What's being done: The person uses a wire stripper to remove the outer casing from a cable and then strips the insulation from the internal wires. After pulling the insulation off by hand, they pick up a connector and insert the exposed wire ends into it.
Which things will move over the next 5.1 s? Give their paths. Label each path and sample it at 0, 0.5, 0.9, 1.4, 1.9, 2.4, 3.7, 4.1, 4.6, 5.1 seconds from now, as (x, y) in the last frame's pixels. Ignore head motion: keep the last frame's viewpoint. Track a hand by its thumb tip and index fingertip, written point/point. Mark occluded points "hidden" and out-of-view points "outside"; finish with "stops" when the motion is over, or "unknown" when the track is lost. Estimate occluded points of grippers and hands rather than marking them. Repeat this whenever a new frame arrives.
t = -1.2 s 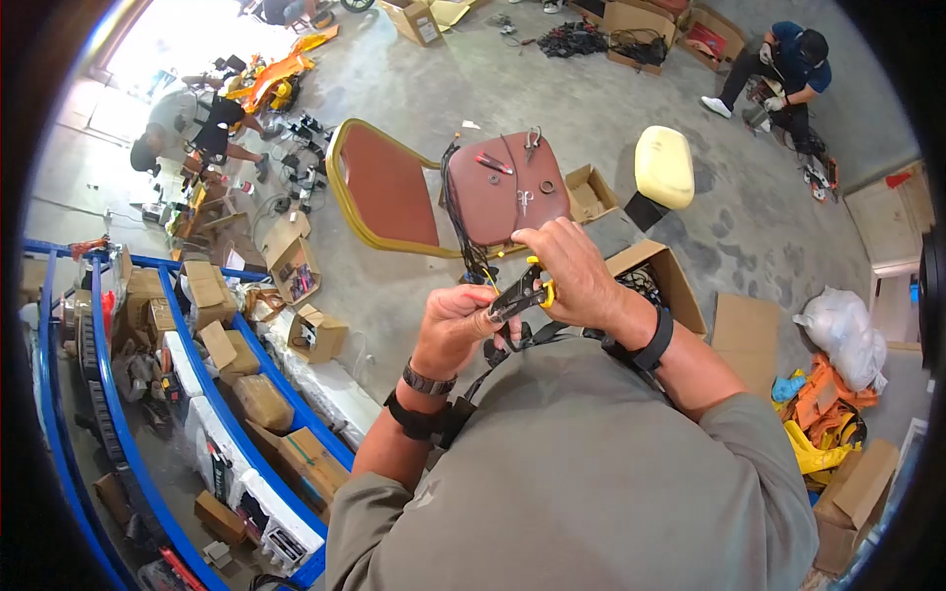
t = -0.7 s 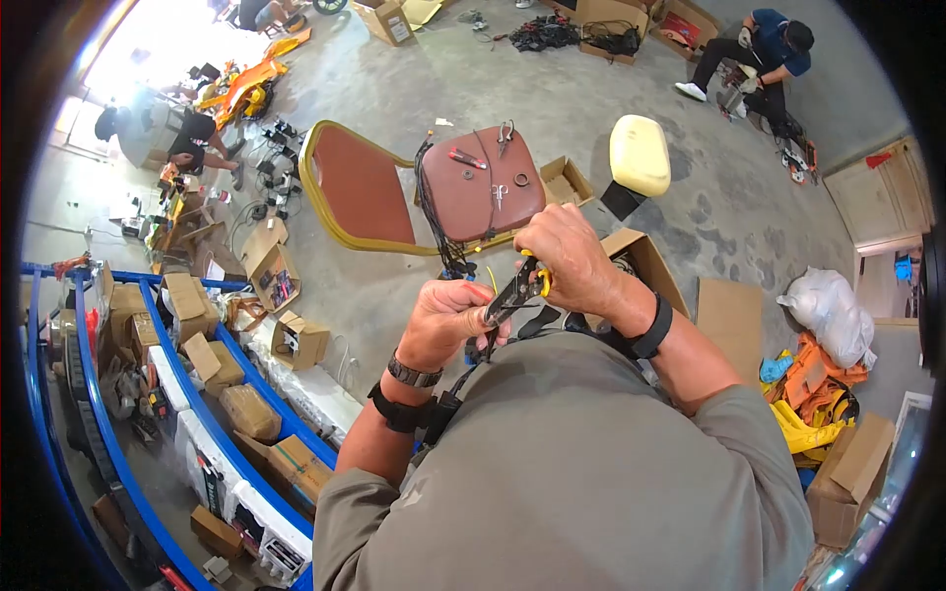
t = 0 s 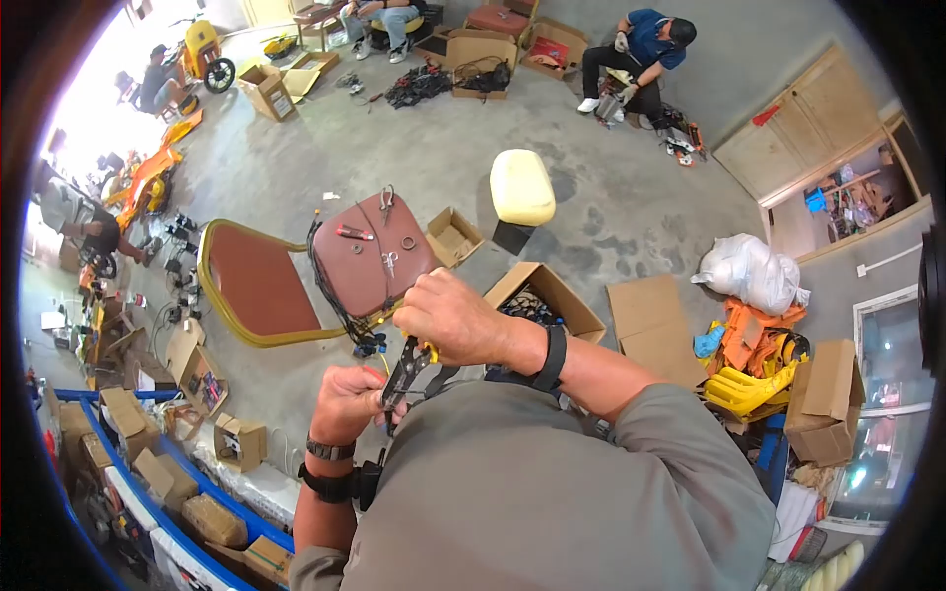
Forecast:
yellow-handled wire stripper: (411, 361) (412, 363) (424, 359) (428, 367) (432, 367) (429, 368) (415, 342) (414, 337) (410, 345) (408, 351)
black cable with red and yellow inner wires: (387, 399) (387, 396) (392, 391) (396, 403) (399, 402) (397, 403) (379, 369) (376, 356) stops
left hand: (388, 398)/(393, 400) (385, 394)/(395, 396) (392, 391)/(403, 387) (394, 394)/(406, 394) (395, 394)/(408, 392) (398, 399)/(410, 399) (390, 370)/(389, 363) (387, 359)/(388, 352) (385, 352)/(381, 347) (376, 353)/(376, 353)
right hand: (419, 335)/(414, 328) (426, 344)/(416, 332) (433, 336)/(421, 323) (434, 335)/(423, 330) (438, 343)/(433, 335) (441, 338)/(428, 330) (423, 336)/(407, 313) (417, 340)/(411, 321) (407, 367)/(400, 335) (407, 375)/(396, 341)

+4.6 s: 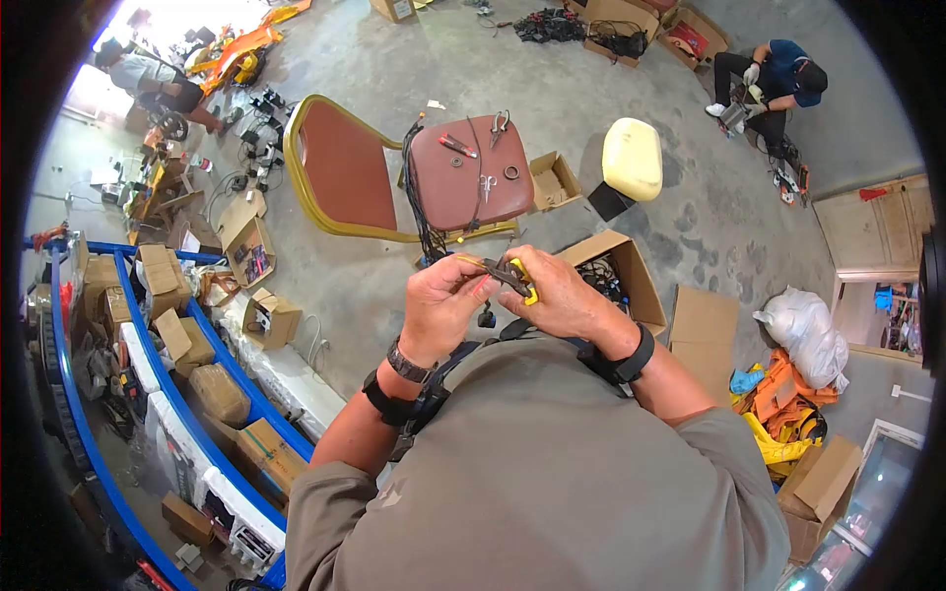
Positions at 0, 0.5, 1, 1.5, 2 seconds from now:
yellow-handled wire stripper: (516, 279) (512, 284) (514, 285) (510, 294) (510, 300)
black cable with red and yellow inner wires: (482, 272) (474, 273) (465, 273) (457, 262) (467, 277)
left hand: (493, 279)/(490, 272) (480, 277)/(480, 276) (470, 277)/(471, 270) (459, 272)/(459, 266) (473, 285)/(472, 276)
right hand: (505, 300)/(509, 265) (502, 310)/(501, 269) (508, 312)/(496, 282) (503, 318)/(497, 282) (502, 325)/(493, 288)

